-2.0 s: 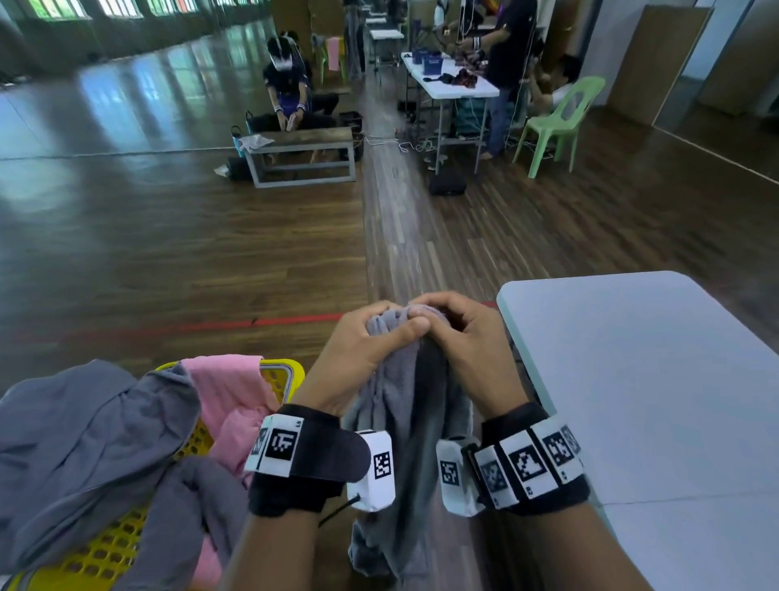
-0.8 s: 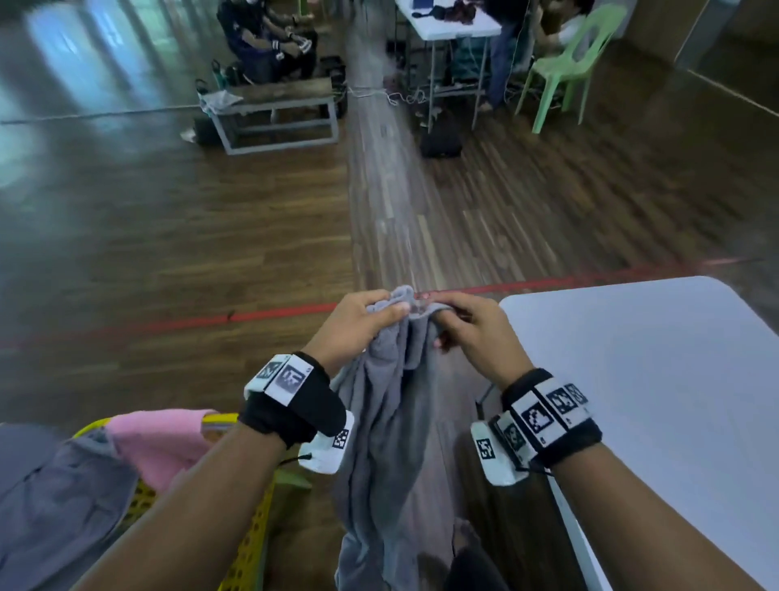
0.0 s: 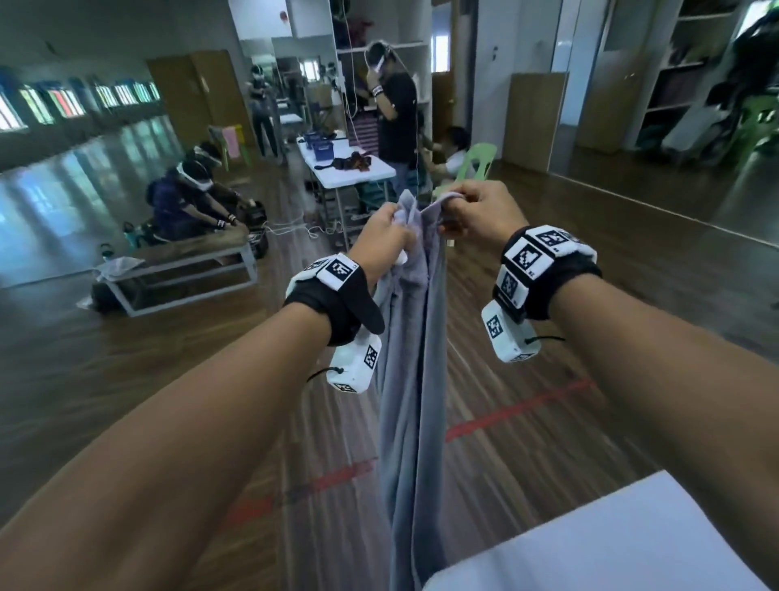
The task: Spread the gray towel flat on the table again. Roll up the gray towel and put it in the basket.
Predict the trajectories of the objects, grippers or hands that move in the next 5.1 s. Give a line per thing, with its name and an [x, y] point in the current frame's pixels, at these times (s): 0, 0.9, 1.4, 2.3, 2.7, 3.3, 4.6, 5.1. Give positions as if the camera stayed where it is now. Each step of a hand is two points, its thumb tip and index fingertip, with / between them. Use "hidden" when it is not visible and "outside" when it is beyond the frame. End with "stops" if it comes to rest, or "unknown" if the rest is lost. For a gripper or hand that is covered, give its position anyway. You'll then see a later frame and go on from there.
gray towel: [411, 414] outside outside outside outside outside hidden hidden
left hand: [407, 245]/[406, 232] outside outside unknown
right hand: [448, 206]/[439, 211] outside outside unknown

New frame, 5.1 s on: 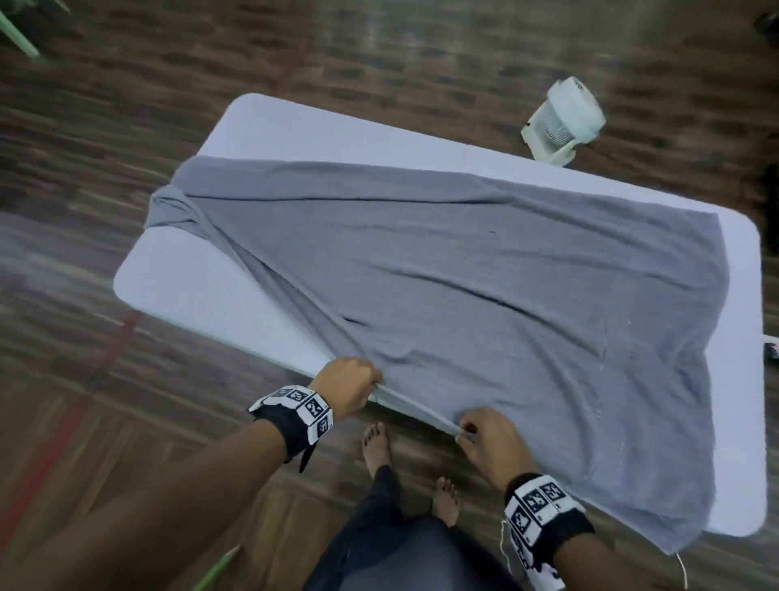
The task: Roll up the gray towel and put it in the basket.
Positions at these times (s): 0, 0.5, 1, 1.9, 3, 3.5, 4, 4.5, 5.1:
gray towel: [469, 299] [461, 306] [436, 274] [384, 260] [341, 276] [421, 292] stops
left hand: [370, 383]/[379, 380] [349, 414]/[360, 408] [233, 337]/[251, 322] [157, 298]/[171, 287] [71, 337]/[82, 315] unknown
right hand: [456, 440]/[458, 434] [369, 427]/[375, 427] [269, 346]/[271, 348] [185, 299]/[194, 303] [127, 351]/[128, 342] unknown

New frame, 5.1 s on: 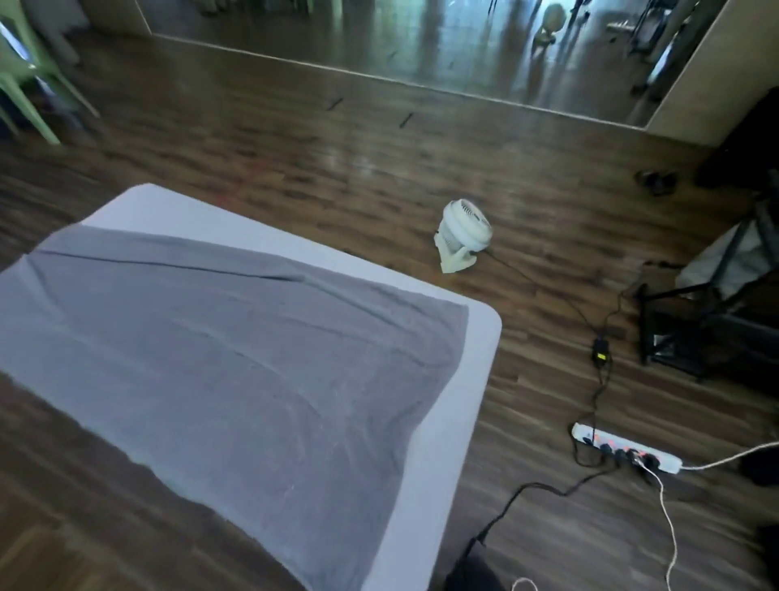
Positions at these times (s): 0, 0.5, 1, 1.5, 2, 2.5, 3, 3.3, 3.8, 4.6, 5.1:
gray towel: [225, 366] [225, 366] [225, 366] [225, 366] [225, 366] [235, 371] [248, 352] [247, 343] [250, 333] [244, 330] [234, 312]

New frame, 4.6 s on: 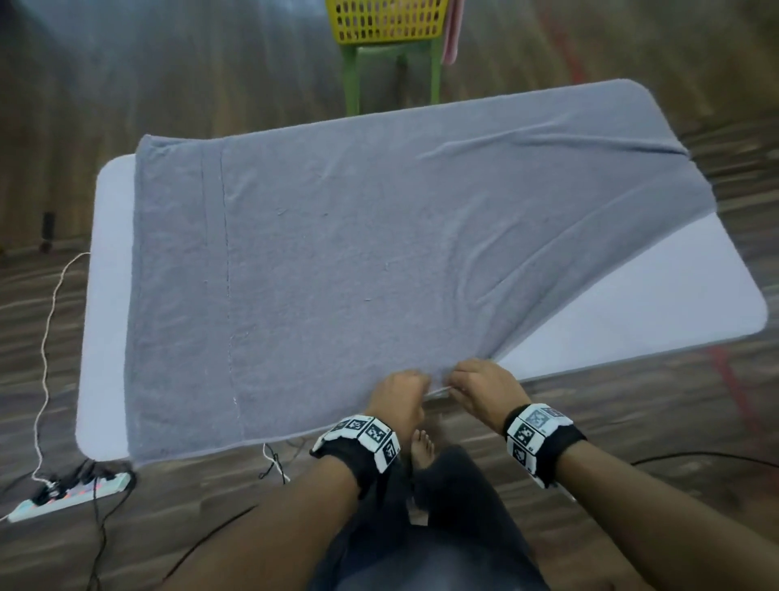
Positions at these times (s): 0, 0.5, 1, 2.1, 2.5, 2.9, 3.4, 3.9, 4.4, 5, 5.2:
gray towel: [389, 250] [426, 253] [438, 250] [487, 253] [471, 256] stops
left hand: [414, 402]/[421, 397] [484, 401]/[474, 381] [568, 375]/[575, 374] [690, 350]/[688, 349] [658, 388]/[650, 378] unknown
right hand: [455, 400]/[457, 395] [580, 370]/[586, 371] [664, 349]/[666, 344] outside [765, 377]/[748, 366] unknown

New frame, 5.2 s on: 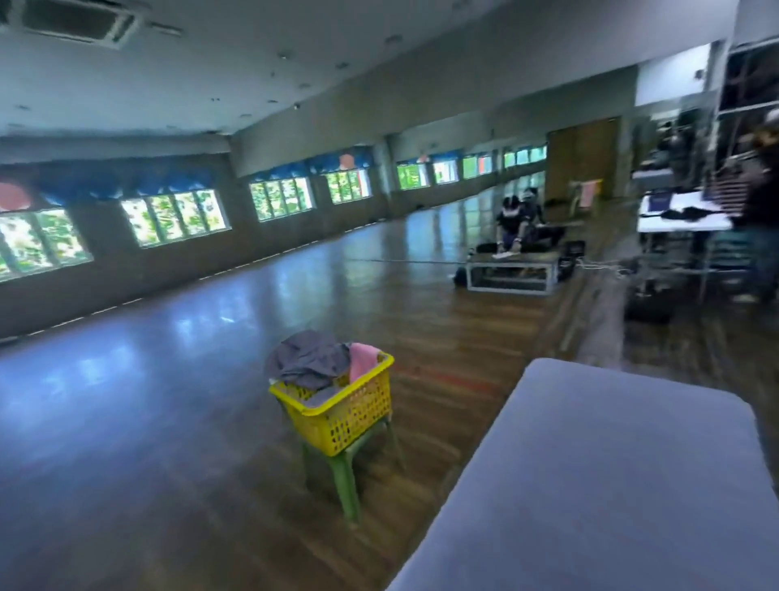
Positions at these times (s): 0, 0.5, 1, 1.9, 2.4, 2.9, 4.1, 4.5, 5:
gray towel: [609, 487] [609, 487] [601, 508] [584, 554] [575, 582] outside stops

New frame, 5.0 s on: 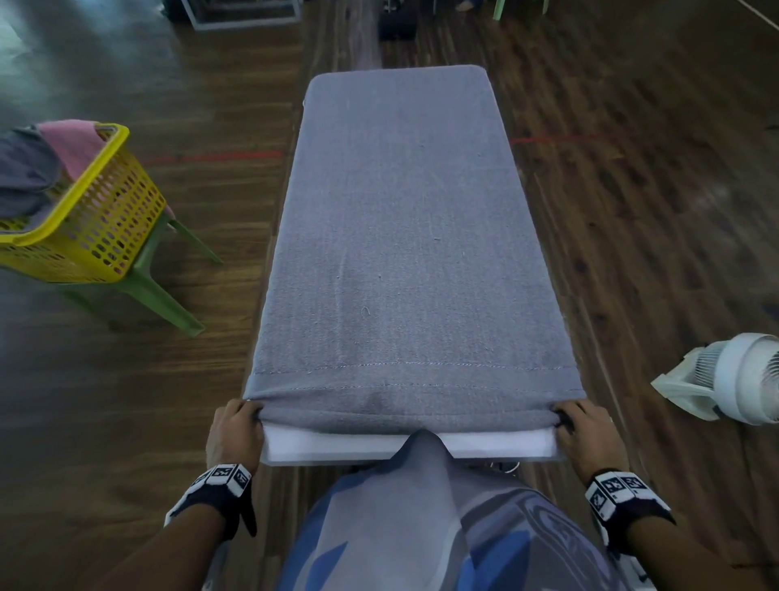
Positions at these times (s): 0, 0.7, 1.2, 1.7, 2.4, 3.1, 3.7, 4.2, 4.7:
gray towel: [408, 241] [407, 239] [408, 241] [407, 239] [408, 239] [407, 225] [406, 213] [406, 202] [407, 205]
left hand: [254, 427]/[262, 411] [263, 429]/[267, 420] [262, 441]/[269, 425] [270, 414]/[271, 407] [279, 401]/[281, 398] [279, 386]/[282, 375] [273, 373]/[280, 352] [293, 373]/[288, 349] [294, 373]/[296, 355]
right hand: [567, 437]/[556, 417] [568, 431]/[564, 421] [553, 430]/[551, 422] [562, 412]/[559, 405] [559, 399]/[551, 391] [550, 383]/[544, 370] [540, 359]/[530, 337] [523, 352]/[519, 331] [523, 363]/[519, 340]

